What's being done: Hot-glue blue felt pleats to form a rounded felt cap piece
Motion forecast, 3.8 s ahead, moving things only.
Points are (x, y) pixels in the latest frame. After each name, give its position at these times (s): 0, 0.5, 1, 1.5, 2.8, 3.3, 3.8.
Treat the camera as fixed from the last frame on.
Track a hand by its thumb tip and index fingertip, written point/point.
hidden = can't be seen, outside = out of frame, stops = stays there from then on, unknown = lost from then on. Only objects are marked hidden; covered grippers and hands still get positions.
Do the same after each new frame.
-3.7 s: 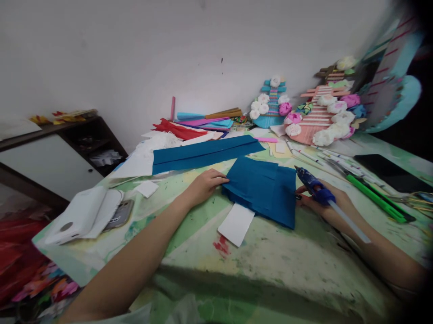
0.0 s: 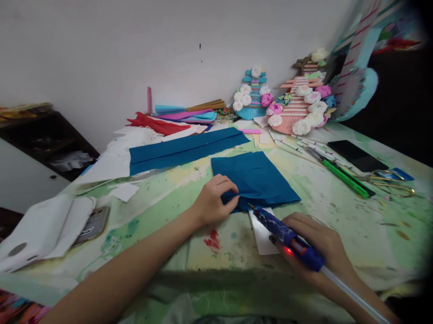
blue hot glue gun: (287, 238) (260, 226) (252, 221) (267, 228) hidden hidden (400, 276)
left hand: (237, 194)/(238, 196) (235, 193)/(235, 198) (235, 193)/(235, 197) (236, 192)/(236, 197) (240, 222)/(247, 208) (249, 226)/(257, 203) (240, 209)/(246, 201)
right hand: (281, 241)/(279, 237) (264, 232)/(263, 230) (259, 229)/(259, 227) (275, 234)/(272, 233) unknown

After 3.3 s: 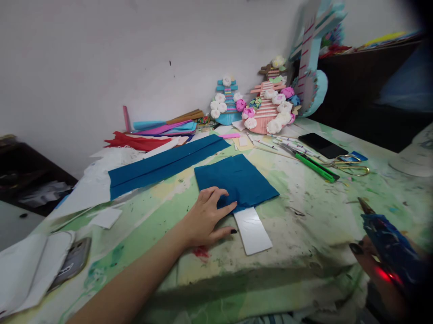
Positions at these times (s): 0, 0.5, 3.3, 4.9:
folded blue felt piece with white tab: (235, 183) (236, 184) (233, 188) (220, 176)
blue hot glue gun: hidden (364, 247) hidden (350, 237)
left hand: (234, 229)/(239, 205) (224, 213)/(229, 205) (256, 240)/(249, 216) (244, 184)/(248, 176)

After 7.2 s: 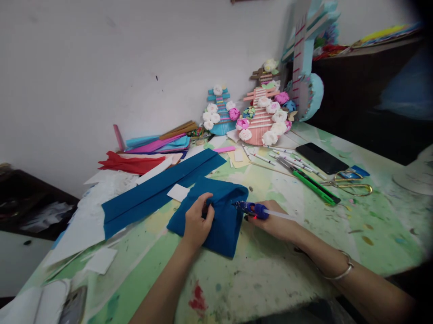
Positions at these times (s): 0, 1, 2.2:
blue hot glue gun: (252, 210) (255, 201) (256, 223)
left hand: (210, 204)/(213, 197) (237, 230)/(225, 201) (225, 228)/(222, 201)
right hand: (251, 218)/(258, 223) (251, 208)/(255, 210) (255, 231)/(263, 234)

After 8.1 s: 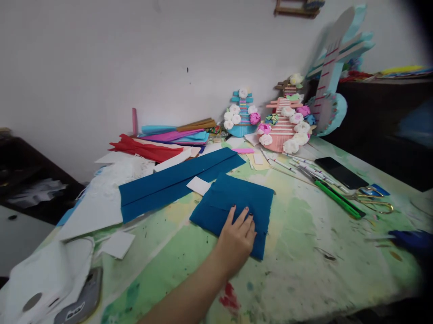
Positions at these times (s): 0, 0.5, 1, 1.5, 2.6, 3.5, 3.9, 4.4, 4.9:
folded blue felt piece with white tab: (234, 211) (239, 212) (235, 212) (237, 212) (233, 202) (240, 219) (250, 187) (237, 193) (236, 197)
left hand: (256, 236)/(260, 227) (215, 200)/(218, 199) (233, 218)/(221, 223) (207, 201)/(207, 209) (262, 239)/(237, 208) (225, 189)/(217, 188) (236, 176)/(230, 166) (252, 219)/(253, 215) (245, 213)/(247, 215)

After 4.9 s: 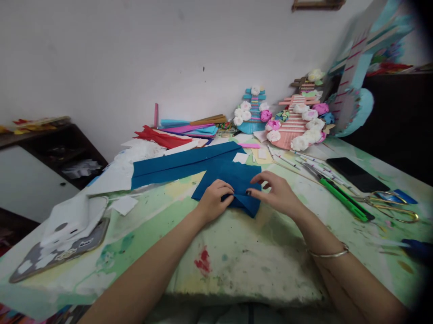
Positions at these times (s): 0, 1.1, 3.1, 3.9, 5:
blue hot glue gun: (421, 251) (421, 251) (316, 267) (277, 223) (264, 231)
left hand: (233, 195)/(236, 198) (227, 192)/(227, 190) (247, 202)/(254, 207) (245, 202)/(254, 205) (243, 201)/(253, 205)
right hand: (247, 191)/(251, 185) (259, 202)/(249, 194) (320, 292)/(307, 266) (270, 243)/(270, 230) (260, 249)/(259, 236)

